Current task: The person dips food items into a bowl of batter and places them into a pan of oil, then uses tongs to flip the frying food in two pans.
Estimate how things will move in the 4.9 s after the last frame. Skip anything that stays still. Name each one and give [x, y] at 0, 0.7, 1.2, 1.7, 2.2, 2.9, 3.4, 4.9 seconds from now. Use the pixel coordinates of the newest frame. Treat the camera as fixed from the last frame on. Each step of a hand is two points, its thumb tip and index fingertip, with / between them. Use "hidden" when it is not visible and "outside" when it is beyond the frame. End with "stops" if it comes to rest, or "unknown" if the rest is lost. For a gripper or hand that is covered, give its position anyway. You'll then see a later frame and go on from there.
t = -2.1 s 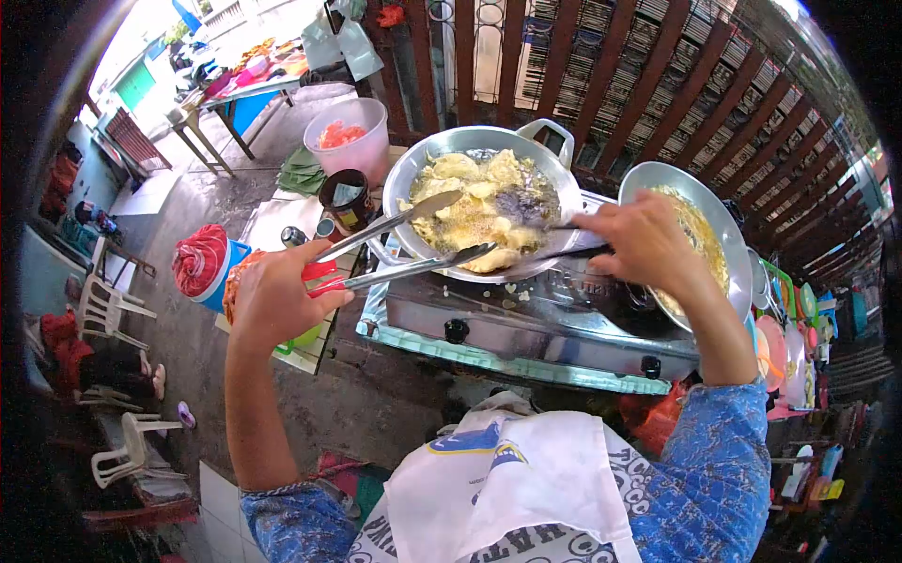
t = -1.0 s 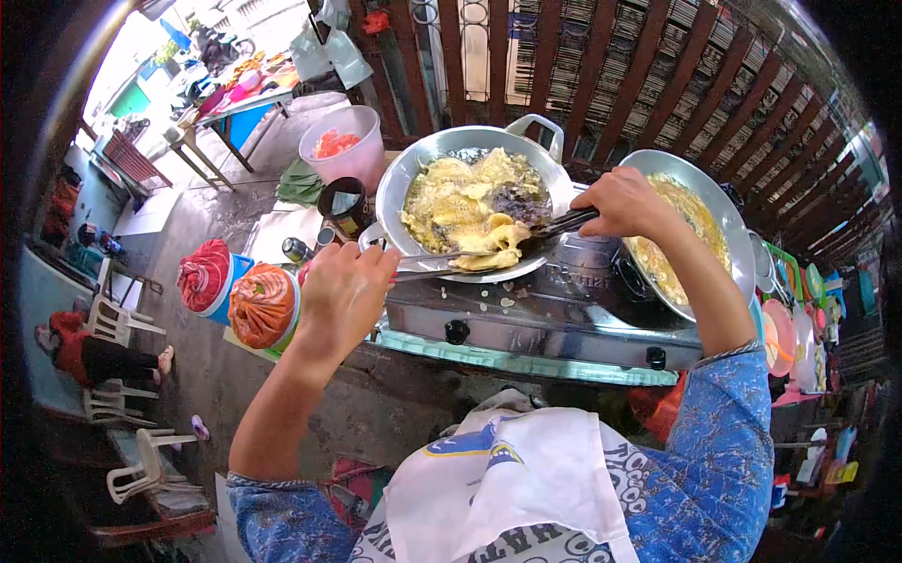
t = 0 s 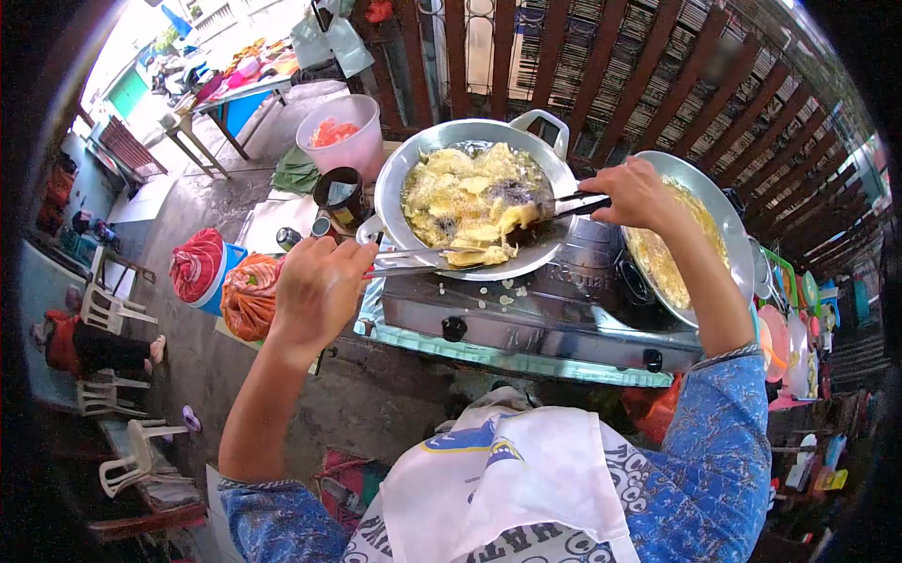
metal tongs with red handle: [402, 262] [396, 247] [412, 239] [399, 244] [388, 247] [355, 240] [364, 242] [451, 210]
black tongs: [571, 207] [571, 203] [579, 207] [592, 201] [562, 208] [534, 253] [551, 220] [579, 219]
left hand: [364, 277]/[370, 246] [360, 277]/[358, 226] [376, 271]/[369, 220] [365, 278]/[356, 226] [353, 285]/[338, 235] [324, 285]/[303, 232] [330, 282]/[313, 235] [419, 233]/[418, 188]
right hand: [599, 219]/[586, 189] [603, 213]/[588, 183] [617, 223]/[597, 182] [626, 224]/[612, 176] [599, 227]/[585, 189] [561, 269]/[559, 239] [582, 239]/[575, 203] [609, 241]/[602, 202]

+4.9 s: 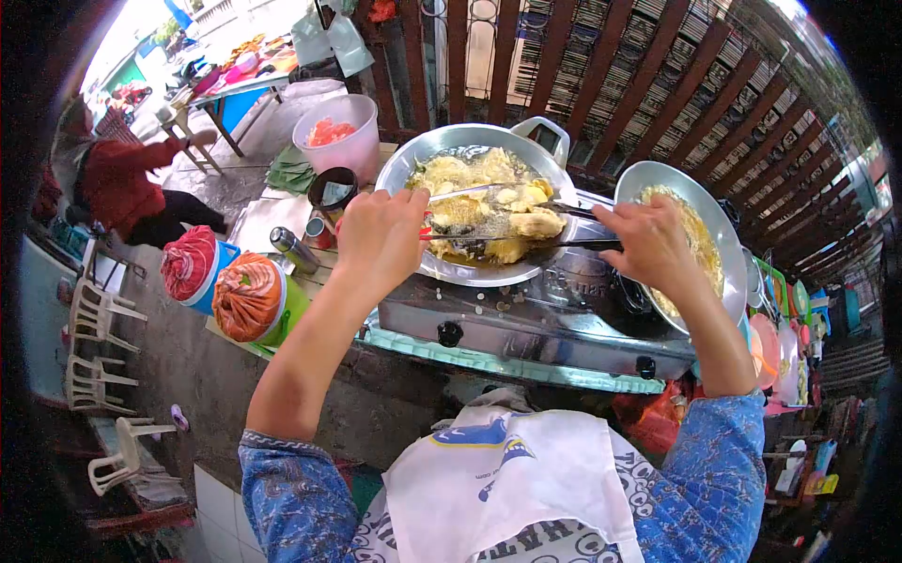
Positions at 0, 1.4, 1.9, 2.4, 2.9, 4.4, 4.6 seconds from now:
metal tongs with red handle: [454, 215] [458, 205] [463, 206] [458, 210] [457, 215] [425, 213] [380, 221]
black tongs: [581, 228] [597, 210] [605, 214] [606, 209] [613, 203] [583, 248] [582, 252]
oblong battered fritter: [536, 224] [530, 195] [546, 197] [538, 197] [559, 190] [543, 251] [528, 256]
left hand: [420, 237]/[421, 193] [417, 220]/[419, 188] [422, 221]/[419, 200] [417, 222]/[408, 216] [418, 233]/[409, 214] [390, 238]/[377, 205] [346, 252]/[329, 222]
right hand: [609, 250]/[603, 211] [638, 226]/[623, 194] [638, 236]/[630, 203] [640, 231]/[635, 200] [639, 224]/[638, 206] [618, 267]/[608, 232] [615, 268]/[603, 230]

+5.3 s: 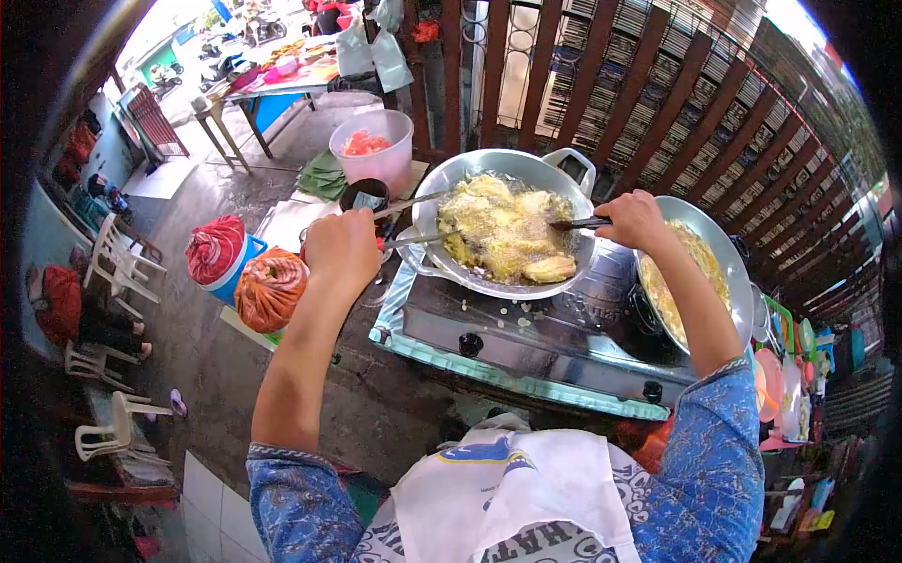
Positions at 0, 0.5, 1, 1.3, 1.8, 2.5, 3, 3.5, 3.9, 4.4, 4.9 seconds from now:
metal tongs with red handle: [399, 225] [414, 196] [439, 223] [461, 269] [448, 262] [428, 256] [413, 220] [398, 224] [436, 237] [471, 261] [438, 256]
black tongs: [584, 224] [605, 225] [593, 223] [613, 232] [615, 256] [541, 169] [605, 206] [566, 243] [585, 236] [608, 225] [616, 239]
pale battered fritter: [536, 205] [536, 205] [550, 219] [566, 233] [557, 264] [548, 258] [548, 258] hidden hidden hidden hidden
left hand: [372, 249]/[360, 222] [400, 211]/[390, 189] [407, 252]/[392, 213] [431, 299]/[417, 252] [418, 294]/[408, 256] [407, 289]/[395, 250] [376, 242]/[369, 216] [375, 251]/[360, 225] [407, 268]/[389, 235] [442, 292]/[429, 248] [411, 289]/[400, 244]
right hand: [600, 231]/[602, 215] [630, 240]/[626, 211] [616, 238]/[612, 211] [637, 243]/[634, 217] [643, 265]/[632, 229] [563, 167]/[563, 157] [624, 219]/[626, 198] [593, 267]/[590, 232] [607, 255]/[610, 228] [628, 243]/[630, 217] [643, 253]/[636, 225]

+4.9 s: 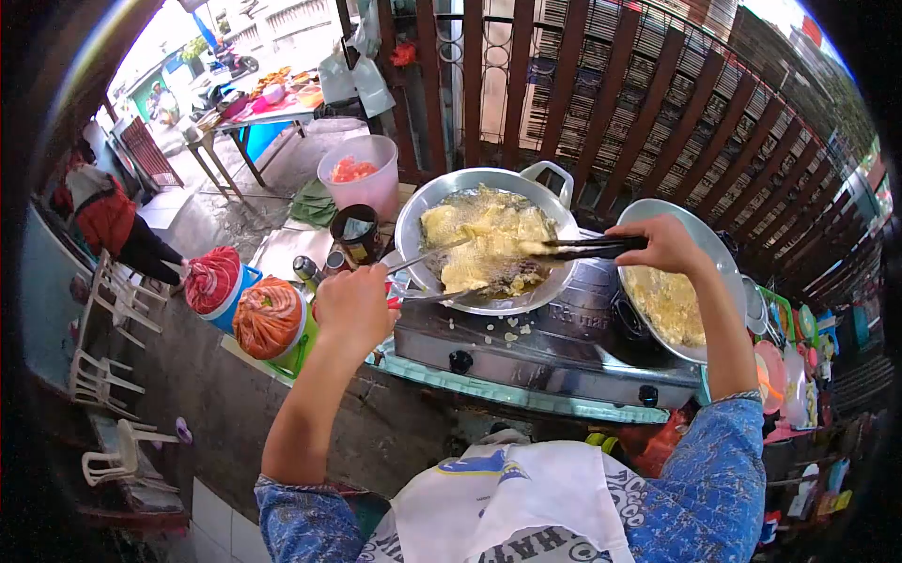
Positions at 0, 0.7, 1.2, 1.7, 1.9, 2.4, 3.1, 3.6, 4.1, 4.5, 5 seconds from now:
metal tongs with red handle: [417, 279] [412, 273] [440, 260] [458, 259] [435, 257] [421, 263] [392, 265] [404, 260] [410, 260] [401, 254] [436, 262]
black tongs: [592, 248] [565, 235] [573, 225] [570, 229] [576, 227] [580, 256] [598, 242] [533, 282] [554, 258] [561, 236] [562, 236]
left hand: [393, 312]/[380, 270] [382, 309]/[364, 263] [416, 293]/[399, 258] [436, 294]/[416, 256] [414, 297]/[391, 257] [406, 299]/[381, 259] [379, 302]/[349, 260] [388, 303]/[356, 259] [391, 298]/[362, 255] [381, 294]/[352, 255] [412, 298]/[390, 261]
right hand: [620, 259]/[612, 232] [592, 253]/[583, 215] [594, 239]/[589, 211] [593, 244]/[590, 215] [599, 243]/[596, 213] [601, 281]/[612, 234] [611, 273]/[625, 222] [562, 296]/[553, 264] [591, 260]/[561, 234] [592, 247]/[574, 212] [586, 254]/[578, 221]

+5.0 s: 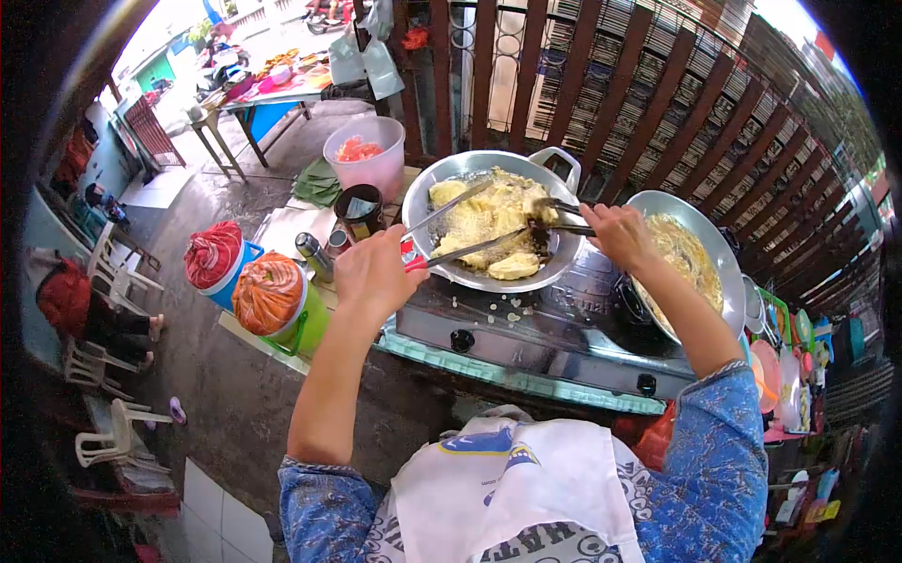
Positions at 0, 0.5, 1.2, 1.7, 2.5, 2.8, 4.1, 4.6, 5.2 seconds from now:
metal tongs with red handle: [445, 234] [475, 236] [470, 236] [480, 237] [459, 231] [460, 229] [459, 230] [450, 224] [435, 232]
black tongs: [569, 218] [567, 205] [574, 216] [573, 209] [604, 197] [611, 210] [573, 226] [576, 229] [573, 208]
golden battered fritter: hidden hidden [538, 207] [549, 210] [560, 198] [562, 203] [536, 253] [536, 253] hidden
left hand: [420, 269]/[399, 232] [454, 261]/[436, 231] [438, 244]/[431, 238] [445, 246]/[439, 241] [428, 250]/[420, 242] [431, 250]/[419, 241] [428, 250]/[419, 240] [421, 244]/[410, 234] [408, 266]/[390, 238]
right hand: [592, 237]/[585, 204] [589, 217]/[594, 200] [597, 237]/[598, 206] [599, 217]/[607, 204] [627, 206]/[627, 186] [638, 227]/[635, 197] [605, 239]/[593, 211] [616, 244]/[600, 214] [601, 220]/[588, 185]

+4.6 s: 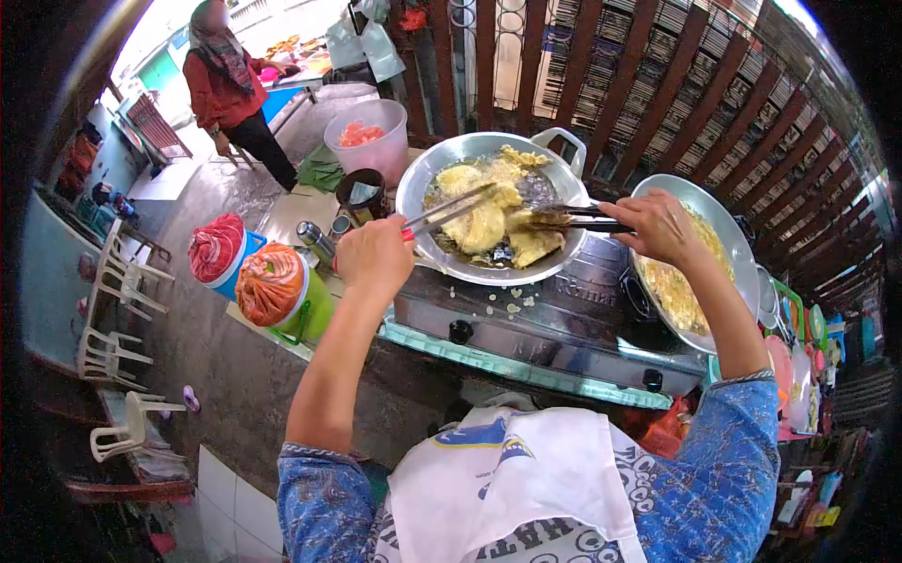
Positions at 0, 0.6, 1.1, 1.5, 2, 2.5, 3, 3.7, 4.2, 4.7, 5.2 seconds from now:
metal tongs with red handle: [440, 215] [422, 225] [410, 241] [407, 229] [469, 221] [410, 234] [414, 249] [428, 239] [462, 242] [486, 231] [487, 227]
black tongs: [578, 218] [574, 196] [587, 178] [574, 190] [614, 239] [602, 218] [565, 252] [583, 230] [608, 223] [624, 230] [606, 245]
browned battered fritter: hidden hidden hidden hidden hidden hidden [537, 231] [536, 222] [547, 221] [561, 229] [555, 230]
left hand: [409, 238]/[399, 227] [393, 263]/[375, 234] [385, 279]/[364, 248] [391, 287]/[376, 265] [461, 304]/[452, 277] [404, 307]/[380, 283] [400, 314]/[367, 286] [407, 300]/[372, 263] [430, 270]/[421, 232] [450, 247]/[440, 231] [447, 237]/[439, 231]
right hand: [621, 236]/[604, 203] [605, 210]/[590, 171] [616, 197]/[610, 160] [599, 252]/[601, 245] [655, 263]/[608, 273] [618, 254]/[635, 216] [581, 271]/[590, 243] [600, 249]/[606, 217] [634, 239]/[634, 202] [651, 255]/[651, 215] [634, 271]/[634, 235]

